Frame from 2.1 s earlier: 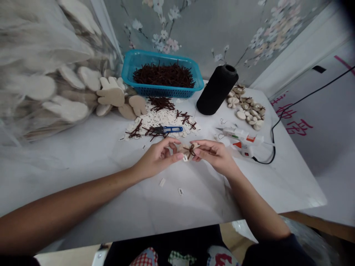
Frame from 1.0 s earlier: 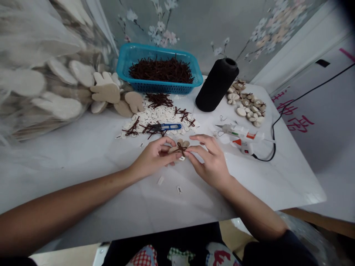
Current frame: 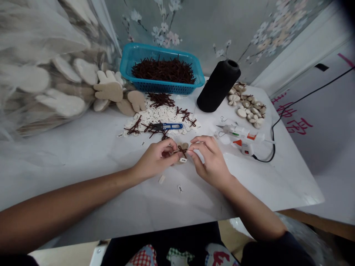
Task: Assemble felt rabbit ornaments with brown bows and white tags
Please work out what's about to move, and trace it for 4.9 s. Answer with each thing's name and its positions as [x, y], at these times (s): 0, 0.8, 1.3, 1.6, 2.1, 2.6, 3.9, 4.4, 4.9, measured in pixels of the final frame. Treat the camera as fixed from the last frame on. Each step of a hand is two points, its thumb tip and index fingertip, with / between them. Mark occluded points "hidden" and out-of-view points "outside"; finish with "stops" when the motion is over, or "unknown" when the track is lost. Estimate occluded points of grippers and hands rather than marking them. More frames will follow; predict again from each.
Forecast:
felt rabbit with brown bow and white tag: [182, 151] [181, 153] [182, 152] [181, 152] [183, 149] [185, 152] [181, 162] stops
left hand: [183, 155]/[176, 155] [183, 156]/[177, 157] [183, 156]/[177, 156] [184, 154]/[176, 155] [182, 154]/[175, 153] [182, 154]/[177, 153] [188, 194]/[200, 177] unknown
right hand: [192, 152]/[188, 151] [190, 153]/[186, 154] [205, 143]/[203, 144] [211, 147]/[218, 148] [186, 151]/[187, 154] [190, 148]/[189, 148] [238, 132]/[233, 133] [225, 132]/[216, 127] [245, 129]/[223, 120]

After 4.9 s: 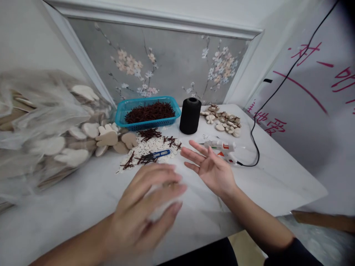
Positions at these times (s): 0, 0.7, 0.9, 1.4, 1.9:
left hand: [173, 205]/[189, 199] [173, 165]/[181, 163] [170, 164]/[176, 166] [175, 172]/[179, 166] [169, 160]/[167, 167]
right hand: [207, 148]/[191, 145] [205, 155]/[176, 164] [201, 160]/[174, 166] [202, 161]/[173, 168] [196, 165]/[168, 172]

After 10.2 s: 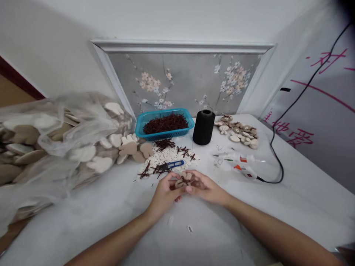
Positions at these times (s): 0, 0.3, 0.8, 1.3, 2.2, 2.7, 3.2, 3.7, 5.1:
left hand: [190, 186]/[180, 181] [190, 188]/[182, 183] [184, 184]/[184, 174] [188, 187]/[189, 181] [188, 184]/[186, 179] [182, 178]/[181, 177] [183, 181]/[179, 180] [184, 179]/[178, 180] [177, 195]/[188, 201]
right hand: [189, 188]/[185, 177] [187, 186]/[192, 186] [187, 183]/[182, 176] [189, 182]/[192, 188] [194, 184]/[192, 184] [196, 178]/[192, 180] [193, 180]/[196, 183] [190, 190]/[193, 188] [194, 215]/[192, 210]

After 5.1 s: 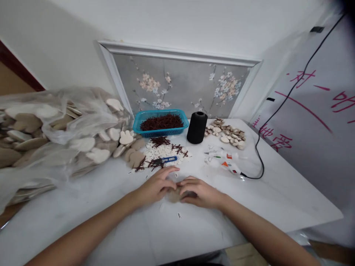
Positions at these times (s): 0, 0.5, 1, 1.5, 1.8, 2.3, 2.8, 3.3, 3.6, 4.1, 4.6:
plain tan felt rabbit: [174, 195] [177, 190] [175, 191] [173, 192] [177, 180] [193, 160] [191, 160] [182, 150] [176, 157] [171, 172] [175, 170]
black thread spool: [197, 127] [197, 127] [197, 127] [197, 127] [197, 127] [197, 127] [197, 127] [197, 127] [197, 127] [191, 135] [190, 135]
left hand: [168, 187]/[178, 192] [179, 196]/[183, 197] [169, 200]/[173, 194] [168, 207]/[171, 202] outside/[189, 229] [179, 155]/[181, 153] [179, 132]/[179, 138] [177, 171]/[180, 176] [169, 182]/[176, 185] [168, 164]/[172, 167] [168, 188]/[174, 193]
right hand: [183, 204]/[181, 199] [182, 199]/[180, 196] [181, 198]/[179, 196] [183, 194]/[180, 198] [186, 182]/[184, 186] [200, 166]/[200, 169] [198, 165]/[198, 168] [191, 155]/[189, 160] [187, 161]/[184, 165] [184, 174]/[180, 179] [188, 172]/[185, 176]

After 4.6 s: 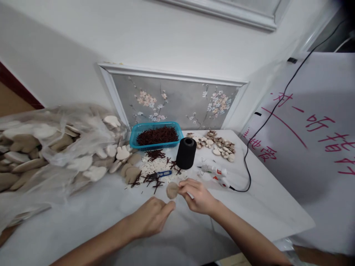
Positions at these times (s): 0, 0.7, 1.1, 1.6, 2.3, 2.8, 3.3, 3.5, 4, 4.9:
plain tan felt rabbit: [172, 191] [178, 188] [170, 208] [170, 199] [179, 205] [184, 201] [184, 200] [184, 197] [186, 198] [181, 179]
left hand: [165, 207]/[171, 211] [169, 210]/[173, 216] [168, 198]/[170, 202] [173, 213]/[173, 218] [181, 196]/[184, 195] [185, 194]/[181, 197] [184, 194]/[181, 198] [181, 193]/[177, 199] [183, 194]/[179, 199] [177, 184]/[174, 191]
right hand: [184, 192]/[181, 196] [189, 192]/[188, 196] [181, 205]/[178, 210] [181, 201]/[175, 206] [183, 204]/[180, 207] [191, 198]/[189, 200] [192, 194]/[193, 198] [191, 198]/[193, 202] [192, 193]/[190, 192] [182, 182]/[186, 187]

